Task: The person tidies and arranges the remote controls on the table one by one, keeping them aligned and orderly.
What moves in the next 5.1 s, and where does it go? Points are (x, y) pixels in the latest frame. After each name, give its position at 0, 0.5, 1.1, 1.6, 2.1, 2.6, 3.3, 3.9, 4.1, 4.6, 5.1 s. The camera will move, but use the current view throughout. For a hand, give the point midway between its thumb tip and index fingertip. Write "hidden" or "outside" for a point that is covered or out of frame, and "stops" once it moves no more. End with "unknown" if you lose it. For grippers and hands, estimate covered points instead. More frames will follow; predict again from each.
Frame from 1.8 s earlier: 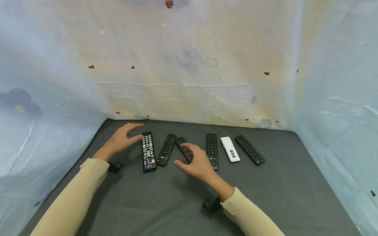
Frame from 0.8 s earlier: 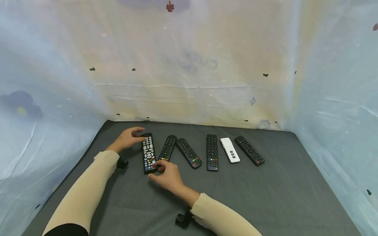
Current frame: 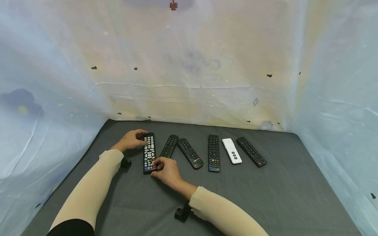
black remote with white buttons: (149, 153) (149, 154) (148, 153) (150, 149) (152, 148) (154, 148) (157, 146) (156, 146) (155, 146) (151, 148) (148, 149)
left hand: (145, 138) (145, 137) (144, 136) (144, 133) (145, 133) (143, 135) (141, 138) (136, 144) (134, 147) (133, 156) (134, 161)
right hand: (149, 169) (149, 169) (147, 168) (151, 165) (157, 163) (163, 159) (168, 154) (173, 148) (173, 146) (170, 139) (162, 134)

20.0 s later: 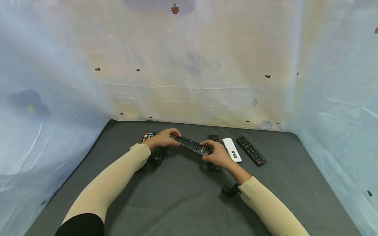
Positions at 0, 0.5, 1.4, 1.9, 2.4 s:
rounded black remote: (192, 146) (193, 146) (192, 148) (187, 151) (178, 151)
left hand: (178, 142) (178, 146) (181, 157) (181, 164) (175, 164)
right hand: (199, 152) (202, 149) (199, 142) (191, 140) (180, 139)

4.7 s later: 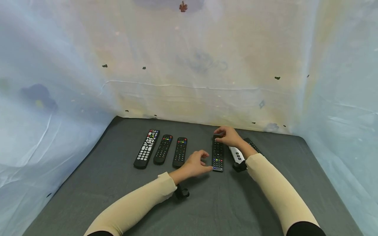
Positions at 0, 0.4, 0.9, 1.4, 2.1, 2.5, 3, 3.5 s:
long rectangular black remote: (218, 154) (217, 153) (218, 153) (218, 153) (215, 151) (213, 150) stops
left hand: (209, 163) (214, 164) (216, 166) (215, 164) (211, 162) (208, 158) (208, 157) (206, 155)

